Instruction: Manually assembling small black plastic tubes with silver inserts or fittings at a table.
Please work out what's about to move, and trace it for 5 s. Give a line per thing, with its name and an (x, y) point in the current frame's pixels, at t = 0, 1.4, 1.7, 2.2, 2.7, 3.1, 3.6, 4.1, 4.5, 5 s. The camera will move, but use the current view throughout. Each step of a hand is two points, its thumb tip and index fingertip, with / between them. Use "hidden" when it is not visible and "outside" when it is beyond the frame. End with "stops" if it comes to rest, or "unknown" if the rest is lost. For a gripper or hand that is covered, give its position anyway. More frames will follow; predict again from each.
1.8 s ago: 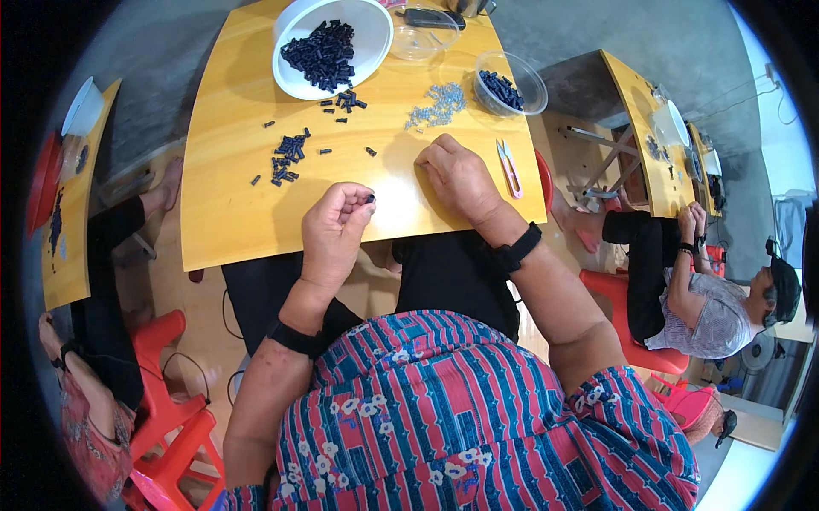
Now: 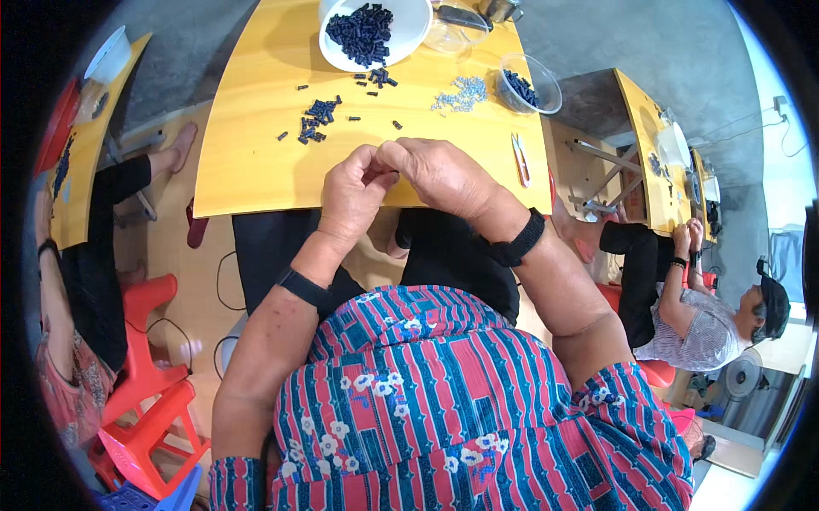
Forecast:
small black plastic tube: (397, 124) (397, 124) (397, 124) (397, 124) (398, 125) (403, 142) (402, 158) stops
right hand: (401, 170)/(390, 158) (394, 179)/(399, 163) (397, 180)/(397, 165) (402, 177)/(397, 162) (404, 132)/(404, 121) (410, 150)/(411, 142) (408, 160)/(404, 150) stops

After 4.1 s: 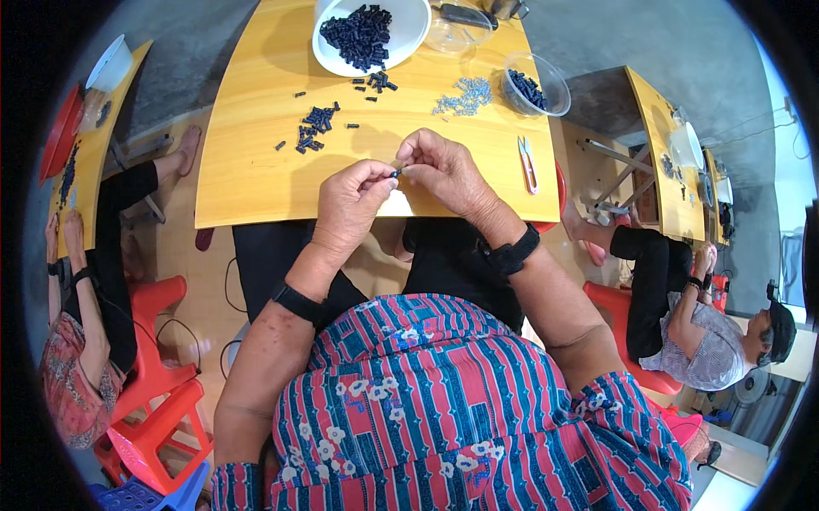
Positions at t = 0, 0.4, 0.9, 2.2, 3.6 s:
left hand: (391, 182)/(392, 177) (393, 182)/(392, 177) (391, 184)/(390, 179) (389, 181)/(391, 177) (397, 202)/(395, 186)
right hand: (406, 174)/(403, 160) (407, 174)/(403, 158) (406, 170)/(399, 159) (400, 176)/(394, 167) (350, 171)/(346, 161)

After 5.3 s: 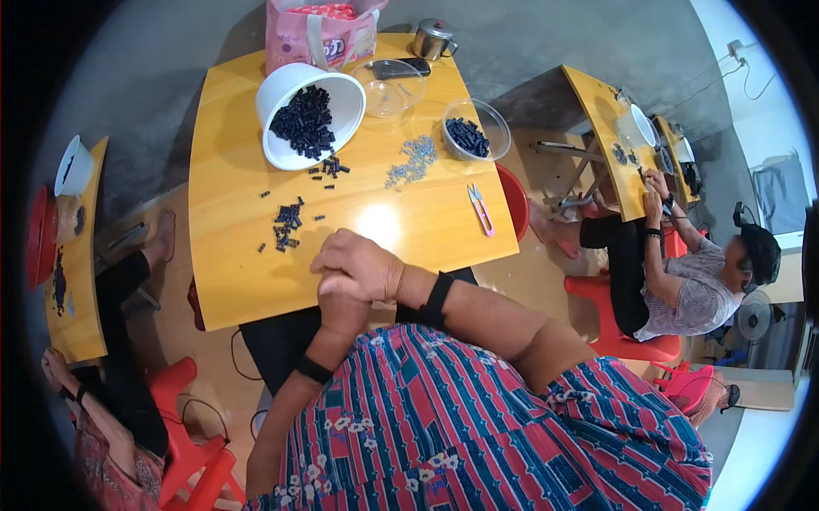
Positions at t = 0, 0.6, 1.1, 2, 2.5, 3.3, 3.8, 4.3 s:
small black plastic tube: hidden hidden hidden hidden hidden (318, 219) (349, 242) (351, 255)
left hand: (375, 270)/(365, 251) (369, 260)/(367, 258) (360, 262)/(364, 256) (361, 281)/(363, 275) (361, 276)/(363, 272) (358, 274)/(356, 269) (350, 261)/(345, 258) (351, 264)/(349, 257)
right hand: (327, 285)/(321, 264) (378, 265)/(365, 246) (419, 193)/(418, 174) (339, 217)/(331, 203) (310, 211)/(303, 208) (328, 225)/(322, 218) (356, 246)/(352, 238) (360, 253)/(353, 241)

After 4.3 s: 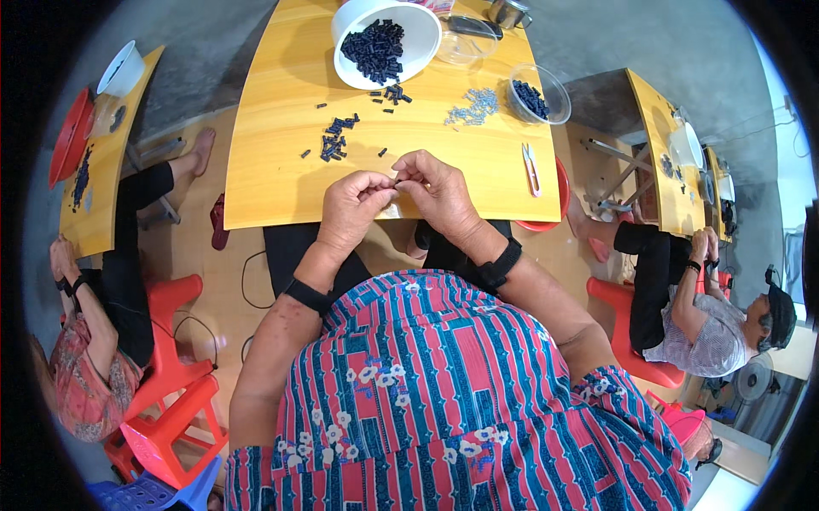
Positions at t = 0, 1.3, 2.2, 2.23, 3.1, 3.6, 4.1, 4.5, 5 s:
tiny silver insert: hidden (461, 136) hidden hidden (416, 172) stops
right hand: (403, 184)/(400, 170) (461, 142)/(464, 137) (470, 145)/(470, 146) (471, 146)/(470, 146) (427, 171)/(415, 171) (423, 172)/(414, 171) (425, 171)/(415, 168) (428, 171)/(415, 166) (422, 166)/(416, 165)

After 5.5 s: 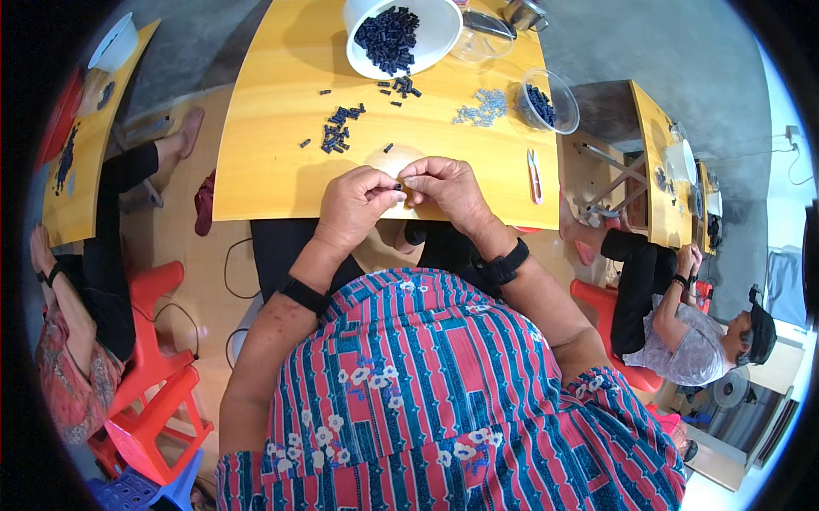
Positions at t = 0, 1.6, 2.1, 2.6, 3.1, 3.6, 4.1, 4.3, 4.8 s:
small black plastic tube: (388, 147) (388, 147) (388, 147) (388, 147) (388, 147) (388, 147) (388, 147) (393, 147) (407, 147)
right hand: (407, 178)/(401, 178) (406, 179)/(401, 179) (407, 197)/(400, 181) (403, 193)/(402, 176) (405, 194)/(403, 178) (405, 196)/(402, 181) (414, 165)/(401, 150) (398, 159)/(385, 147) (408, 163)/(399, 147)

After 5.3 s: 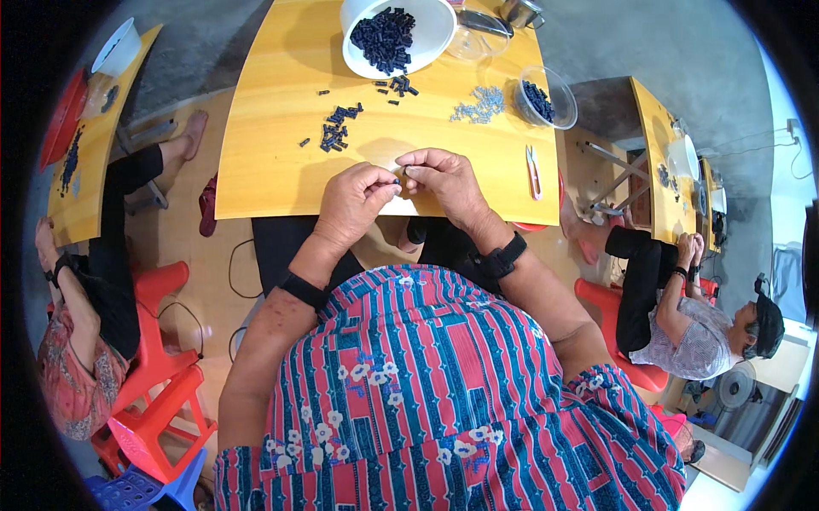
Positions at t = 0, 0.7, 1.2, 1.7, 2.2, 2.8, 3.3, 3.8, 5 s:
small black plastic tube: (401, 170) (400, 179) (402, 179) (404, 180) (401, 183) stops
right hand: (412, 168)/(399, 163) (407, 175)/(395, 170) (409, 174)/(400, 171) (408, 177)/(402, 174) (405, 185)/(397, 180) (412, 182)/(405, 181) (406, 188)/(406, 190) (412, 182)/(408, 180) (405, 185)/(402, 177)

